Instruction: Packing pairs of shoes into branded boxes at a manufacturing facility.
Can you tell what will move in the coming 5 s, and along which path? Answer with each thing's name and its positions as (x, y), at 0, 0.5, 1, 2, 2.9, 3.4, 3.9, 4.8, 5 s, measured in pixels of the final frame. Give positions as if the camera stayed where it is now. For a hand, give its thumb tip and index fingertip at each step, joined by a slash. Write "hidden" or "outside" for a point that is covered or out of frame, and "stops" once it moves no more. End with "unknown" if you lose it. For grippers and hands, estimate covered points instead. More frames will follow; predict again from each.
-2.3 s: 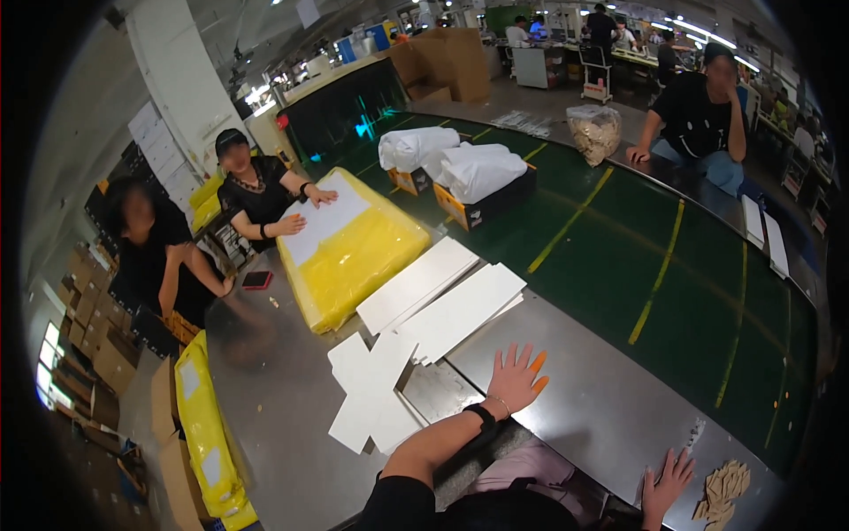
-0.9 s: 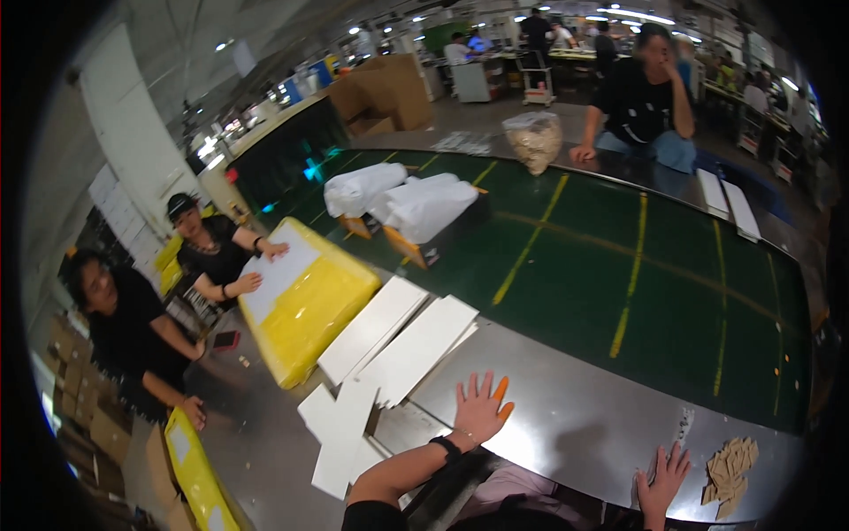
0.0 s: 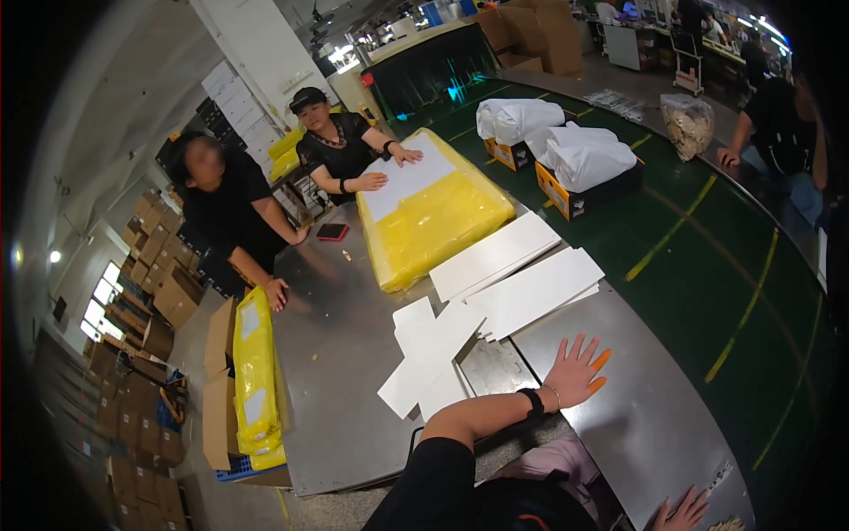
black and orange shoe box: (515, 147) (515, 147) (515, 147) (515, 147) (515, 147) (515, 147) (515, 147) (515, 147) (592, 157)
shoe wrapped in white tissue: (515, 108) (515, 108) (515, 108) (515, 108) (515, 108) (515, 108) (515, 108) (515, 108) (575, 126)
shoe wrapped in white tissue: (524, 121) (524, 121) (524, 121) (524, 121) (524, 121) (524, 121) (524, 121) (524, 121) (588, 138)
right hand: (664, 503)/(696, 485) (664, 496)/(696, 479) (662, 507)/(692, 489) (662, 508)/(692, 490) (669, 509)/(697, 492) (661, 514)/(688, 501) (654, 518)/(682, 506) (592, 472)/(637, 428) (593, 475)/(640, 426)

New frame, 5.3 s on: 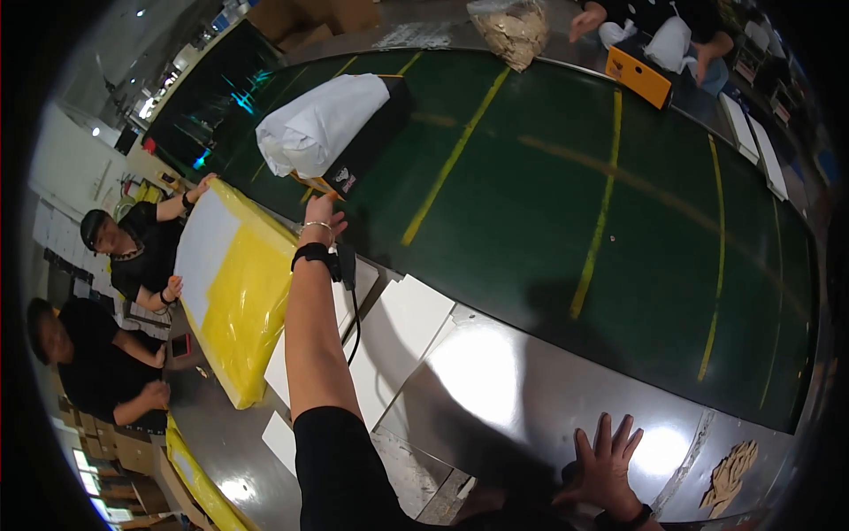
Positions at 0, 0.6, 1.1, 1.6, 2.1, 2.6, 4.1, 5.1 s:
black and orange shoe box: (350, 149) (358, 152) (370, 153) (450, 173) (585, 391) (619, 427) (605, 459) (596, 480)
shoe wrapped in white tissue: (309, 115) (322, 119) (323, 125) (408, 141) (577, 331) (559, 435) (695, 487) (695, 487)
shoe wrapped in white tissue: (333, 126) (364, 114) (371, 114) (467, 124) (664, 383) (630, 474) (716, 523) (716, 523)
left hand: (333, 190)/(325, 192) (386, 175)/(383, 169) (367, 175)/(349, 163) (480, 203)/(457, 187) (559, 439)/(552, 385) (496, 455)/(490, 407) (538, 484)/(517, 416) (559, 343)/(539, 306)
right hand: (553, 503)/(580, 440) (559, 503)/(579, 431) (555, 499)/(577, 429) (554, 486)/(579, 421) (632, 443)/(649, 387) (634, 465)/(656, 425) (612, 508)/(646, 471) unknown

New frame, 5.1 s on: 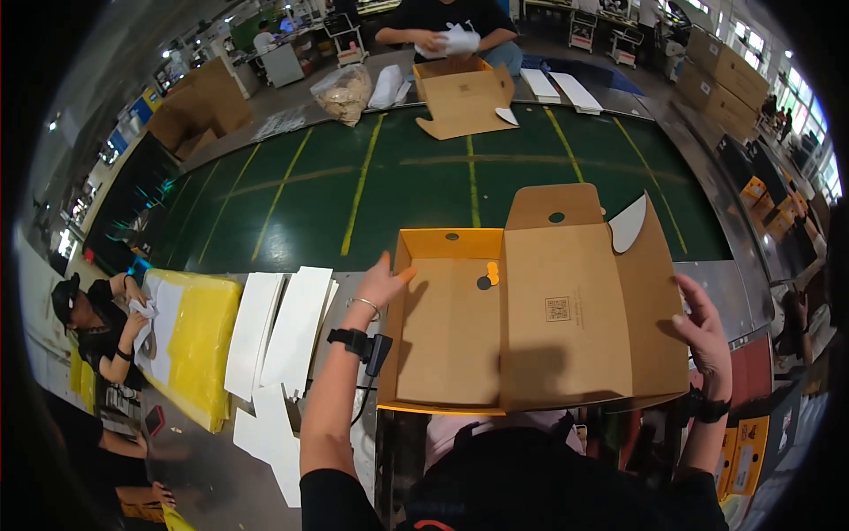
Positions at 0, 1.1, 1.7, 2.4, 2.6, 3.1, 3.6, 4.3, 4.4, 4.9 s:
black and orange shoe box: (458, 319) (457, 199) (309, 259) (466, 322) (467, 323) (466, 331) (482, 335) (486, 316) stops
shoe wrapped in white tissue: (599, 315) (599, 315) (599, 315) (599, 306) (596, 301) (565, 255) (482, 363) (486, 338) (481, 340) (517, 345)
white cardboard divider strip: (252, 335) (252, 335) (252, 335) (252, 335) (252, 335) (252, 335) (252, 335) (259, 321) (227, 320) (514, 316)
left hand: (409, 267)/(391, 254) (422, 265)/(430, 259) (317, 329)/(335, 320) (437, 390)/(458, 385) (445, 390)/(461, 394) (440, 397)/(457, 406) (458, 425)/(466, 401) (262, 353)/(256, 358) (235, 353)/(232, 361) (455, 358)/(468, 343)
right hand: (683, 314)/(685, 270) (632, 255)/(631, 220) (596, 333)/(594, 286) (601, 315)/(627, 274) (607, 312)/(627, 275) (609, 301)/(604, 224) (521, 357)/(488, 327) (553, 381)/(525, 333) (557, 378)/(525, 334) (566, 366)/(564, 316)

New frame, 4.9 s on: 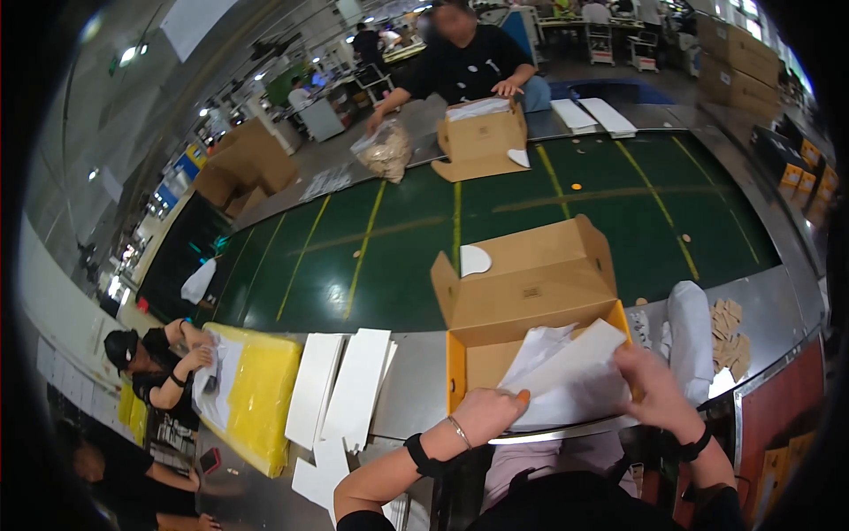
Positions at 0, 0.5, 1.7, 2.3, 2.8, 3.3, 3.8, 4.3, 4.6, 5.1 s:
black and orange shoe box: (533, 365) (533, 365) (533, 365) (533, 365) (552, 370) (545, 364) (550, 358) (556, 395) (552, 388) (549, 381)
shoe wrapped in white tissue: (690, 341) (688, 345) (547, 338) (552, 339) (552, 339) (537, 345) (540, 340) hidden hidden hidden
white cardboard divider strip: (568, 365) (563, 353) (612, 357) (612, 357) (612, 357) (570, 363) (567, 364) hidden hidden hidden
small brown desiccant packet: hidden hidden hidden (739, 366) (720, 343) (542, 389) (550, 379) hidden hidden hidden
left hand: (512, 408)/(525, 393) (515, 390)/(516, 379) (497, 377)/(534, 331) (483, 386)/(477, 348) (479, 400)/(465, 367) (485, 405)/(472, 380) (465, 384)/(405, 366) (449, 414)/(438, 402) (396, 405)/(391, 385) (490, 423)/(491, 384)
right hand: (619, 409)/(616, 361) (676, 365)/(708, 319) (548, 406)/(551, 380) (735, 374)/(743, 360) (721, 345)/(723, 347) (625, 265)/(610, 285) (659, 232)/(632, 222) (636, 402)/(656, 355) (708, 364)/(722, 328) (618, 387)/(607, 358)

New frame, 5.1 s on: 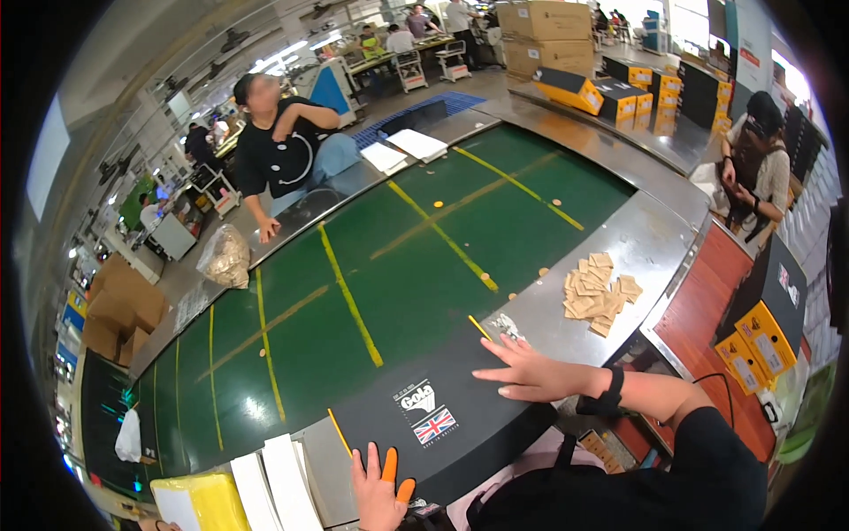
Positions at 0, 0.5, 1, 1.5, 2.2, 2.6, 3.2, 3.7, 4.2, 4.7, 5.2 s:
black and orange shoe box: (444, 418) (442, 419) (449, 414) (461, 390) (416, 375) (416, 374) (414, 376) (415, 374) (407, 377) (422, 391) (425, 391)
left hand: (409, 479)/(388, 448) (353, 488)/(339, 465) (379, 484)/(372, 471) (395, 477)/(364, 449) (337, 391)/(318, 412) (320, 444)/(328, 448) (322, 451)/(330, 455) (330, 447)/(329, 464) (329, 450)/(326, 452) (353, 481)/(341, 461) (339, 461)/(332, 438)
right hand: (504, 397)/(480, 377) (483, 376)/(448, 351) (526, 380)/(510, 325) (573, 283)/(516, 269) (479, 281)/(469, 276) (483, 291)/(467, 275) (482, 296)/(473, 275) (484, 297)/(471, 275) (482, 305)/(471, 272) (504, 356)/(499, 363) (506, 330)/(478, 336)

